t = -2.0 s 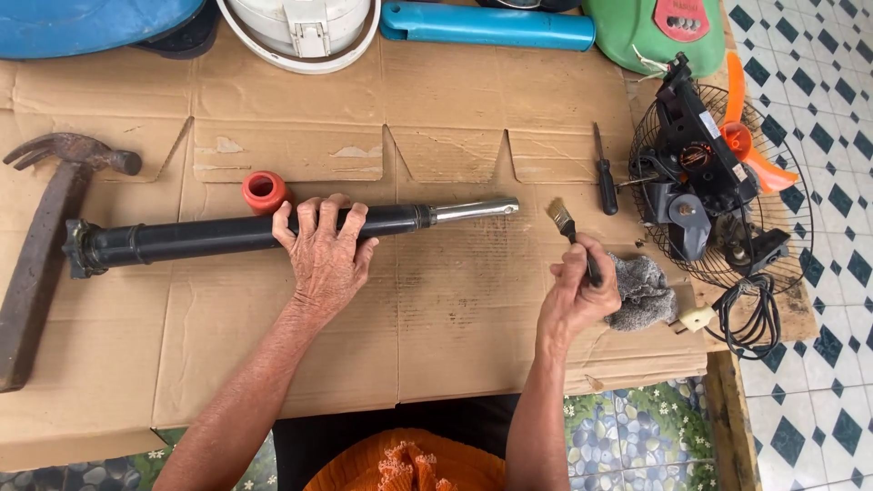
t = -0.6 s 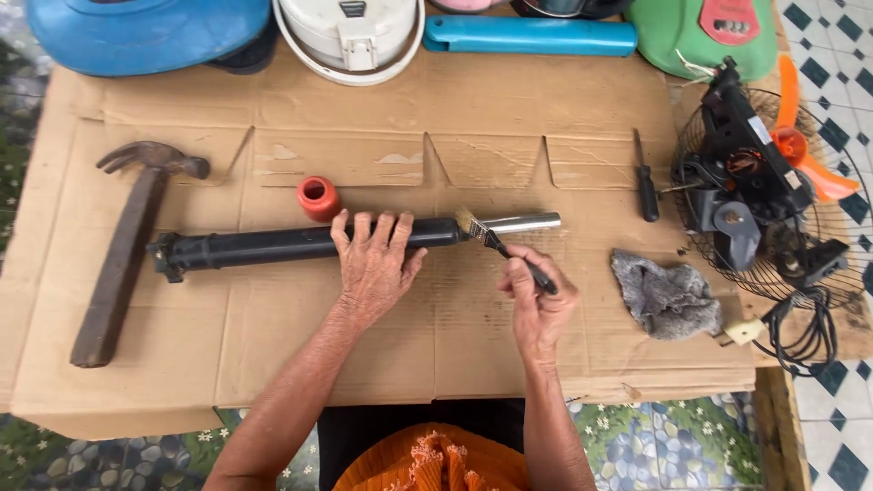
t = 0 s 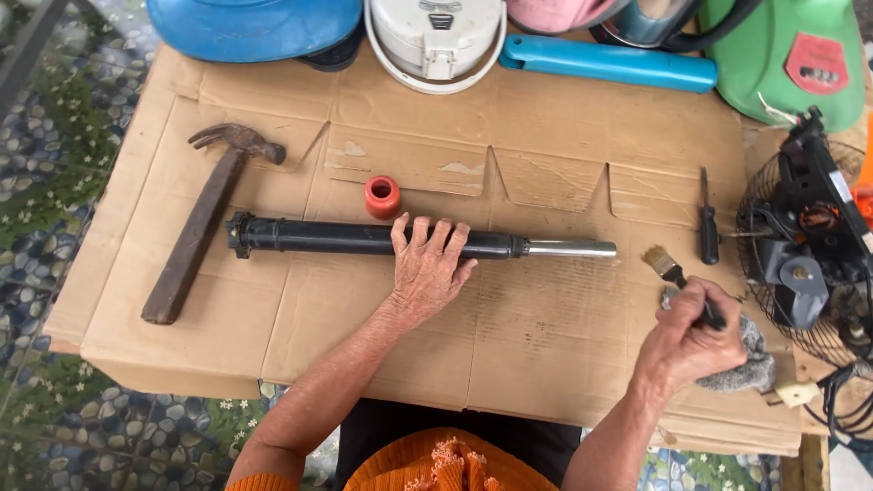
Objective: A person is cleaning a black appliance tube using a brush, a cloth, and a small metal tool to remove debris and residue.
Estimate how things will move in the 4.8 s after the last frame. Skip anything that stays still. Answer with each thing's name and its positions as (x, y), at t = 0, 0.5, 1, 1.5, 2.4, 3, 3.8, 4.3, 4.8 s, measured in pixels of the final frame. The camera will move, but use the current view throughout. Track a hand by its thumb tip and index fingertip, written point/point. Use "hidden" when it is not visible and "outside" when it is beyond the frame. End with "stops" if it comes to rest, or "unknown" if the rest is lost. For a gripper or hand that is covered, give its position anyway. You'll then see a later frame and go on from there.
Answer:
black tube with chrome rod: (416, 243) (412, 239) (404, 239) (395, 243) (393, 245) stops
small paintbrush: (685, 285) (666, 284) (605, 273) (620, 273) (670, 274) (591, 265) (560, 259) (588, 263) (565, 253)
right hand: (697, 284)/(697, 281) (674, 282)/(673, 281) (611, 270)/(616, 263) (619, 267)/(617, 262) (667, 258)/(658, 258) (594, 263)/(591, 259) (553, 250)/(547, 252) (597, 254)/(586, 255) (565, 250)/(560, 248)

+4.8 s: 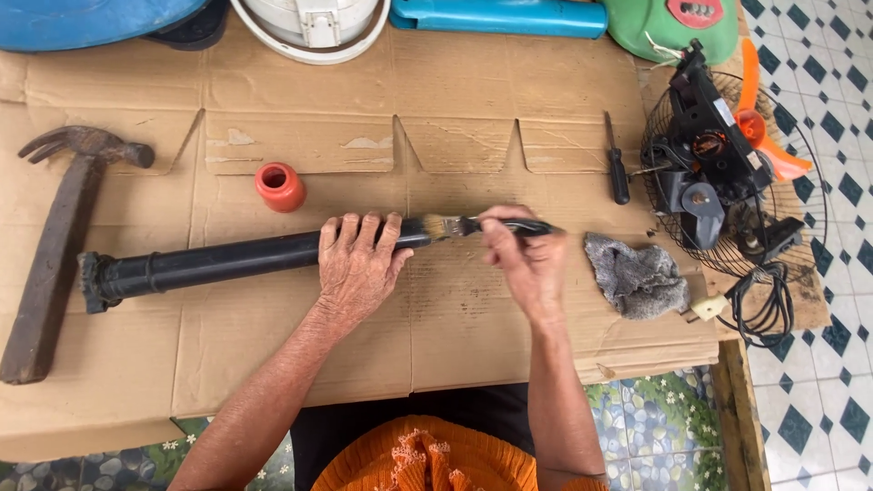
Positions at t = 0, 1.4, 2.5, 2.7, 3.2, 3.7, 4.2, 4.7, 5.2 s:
black tube with chrome rod: (303, 251) (300, 251) (303, 254) (301, 252) (304, 262) (309, 273) (304, 256) (304, 259) (302, 270)
small paintbrush: (487, 225) (598, 219) (485, 234) (586, 215) (487, 237) (477, 238) (557, 225) (561, 226) (502, 233)
left hand: (410, 245)/(393, 215) (400, 251)/(394, 222) (398, 254)/(397, 218) (405, 250)/(399, 218) (407, 261)/(403, 219) (408, 261)/(407, 231) (415, 249)/(406, 220) (413, 260)/(409, 226) (412, 268)/(412, 222)
right hand: (487, 222)/(481, 221) (597, 209)/(589, 204) (481, 231)/(476, 228) (589, 204)/(578, 204) (490, 232)/(485, 228) (479, 234)/(475, 230) (562, 211)/(554, 211) (562, 218)/(554, 215) (503, 226)/(494, 228)

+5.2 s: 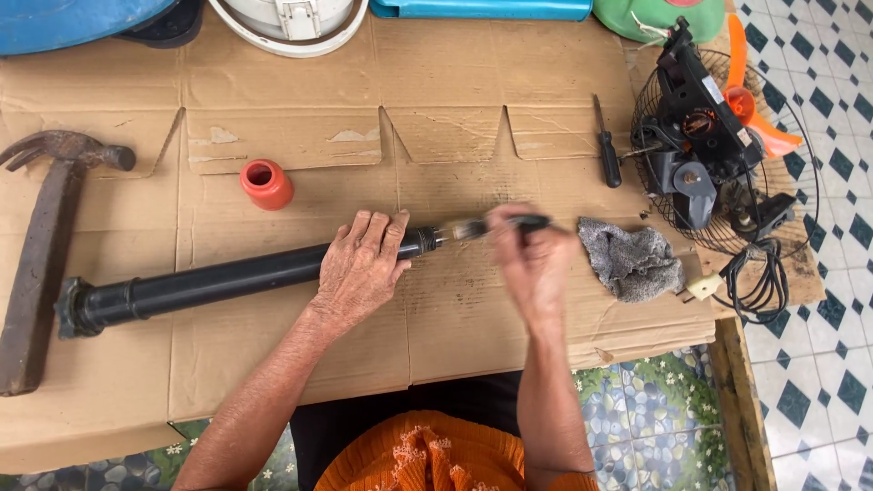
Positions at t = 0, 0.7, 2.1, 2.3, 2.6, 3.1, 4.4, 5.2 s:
black tube with chrome rod: (292, 267) (288, 253) hidden (324, 97) (266, 106) (199, 136) (244, 253) (286, 256)
small paintbrush: (494, 225) (605, 225) (513, 150) (516, 193) (505, 199) (518, 228) (515, 250) (579, 267)
left hand: (404, 262)/(403, 216) (402, 231)/(387, 194) unknown
right hand: (494, 217)/(485, 220) (612, 213)/(606, 208) (520, 153)/(514, 141) (517, 186)/(513, 179) (512, 196)/(505, 186) (519, 214)/(513, 208) (505, 259)/(501, 249) (580, 274)/(584, 266)

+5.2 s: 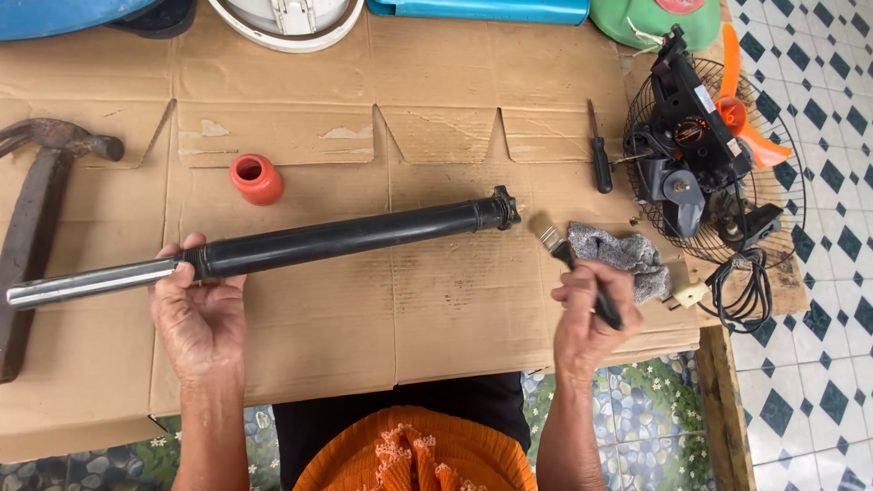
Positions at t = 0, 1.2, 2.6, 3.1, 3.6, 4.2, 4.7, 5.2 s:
black tube with chrome rod: (280, 250) (228, 193) (407, 133) (450, 115) (509, 93) (560, 54) (659, 55) (649, 46)
small paintbrush: (573, 266) (565, 255) (574, 201) (575, 184) (565, 193) (566, 181) (608, 166) (588, 192)
left hand: (187, 268)/(164, 250) (211, 189)/(175, 167) (430, 108)/(311, 42) (502, 92)/outside (550, 95)/outside (605, 71)/outside (703, 86)/outside (731, 69)/outside
right hand: (574, 273)/(578, 265) (570, 263)/(575, 256) (577, 187)/(568, 190) (572, 167)/(566, 176) (570, 184)/(561, 186) (573, 168)/(565, 171) (575, 159)/(572, 175) (580, 186)/(567, 193)

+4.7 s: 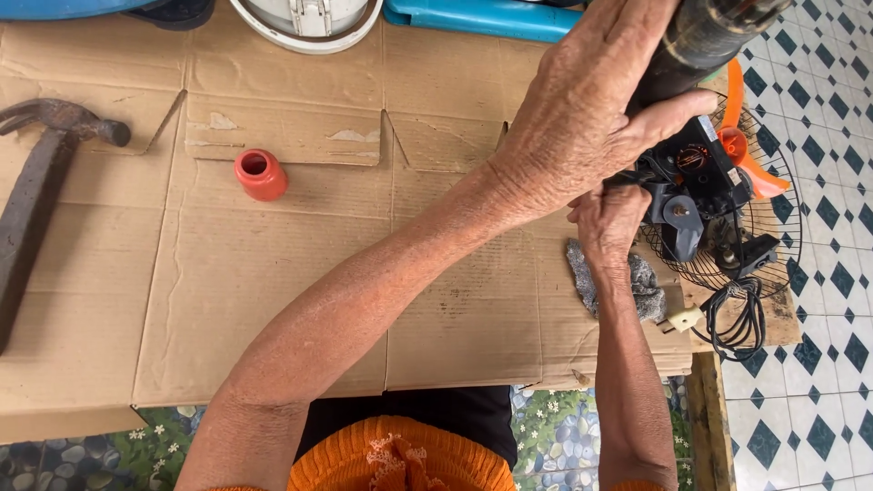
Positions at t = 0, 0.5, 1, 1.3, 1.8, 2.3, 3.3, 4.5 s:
black tube with chrome rod: (668, 75) (662, 65) (621, 73) (594, 61) (579, 87) (573, 94) (549, 101) (547, 93)
small paintbrush: (611, 181) (592, 203) (636, 218) (624, 188) (595, 235) (559, 230) (578, 201) (581, 156)
left hand: (707, 107)/outside (737, 91)/(702, 24) (699, 94)/(672, 12) (680, 76)/outside (638, 102)/outside (647, 122)/(596, 6) (622, 103)/(557, 10) (580, 116)/(534, 6)
right hand: (579, 172)/(575, 188) (583, 198)/(571, 205) (641, 210)/(627, 203) (633, 183)/(622, 183) (587, 229)/(587, 234) (562, 226)/(558, 224) (575, 203)/(566, 199) (573, 168)/(559, 180)

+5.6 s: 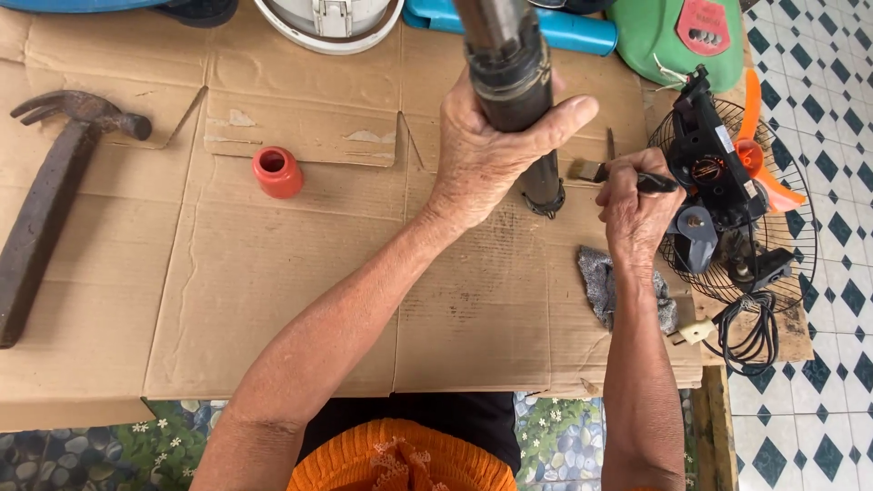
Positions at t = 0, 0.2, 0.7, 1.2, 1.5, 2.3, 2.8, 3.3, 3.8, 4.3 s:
black tube with chrome rod: (521, 109) (522, 117) (500, 109) (489, 107) (464, 107) (226, 121) (226, 128) (140, 121) (229, 122) (241, 122)
small paintbrush: (621, 176) (598, 196) (599, 184) (609, 178) (608, 180) (385, 249) stops
gray cloth: (611, 288) (611, 288) (611, 288) (611, 288) (611, 288) (611, 288) (619, 241) (421, 75) (585, 199) (557, 212)
left hand: (577, 118)/(550, 77) (578, 129)/(553, 85) (558, 110)/(533, 86) (529, 126)/(487, 68) (509, 125)/(465, 83) (286, 116)/(233, 69) (165, 146)/(138, 92) (32, 171)/outside (93, 156)/(81, 86) (128, 155)/(128, 102)
right hand: (618, 162)/(605, 172) (599, 178)/(592, 197) (593, 174)/(582, 184) (604, 170)/(592, 176) (599, 173)/(592, 180) (525, 262)/(526, 226) (614, 252)/(627, 240) (431, 105)/(428, 84) (571, 225)/(570, 202) (554, 240)/(550, 218)

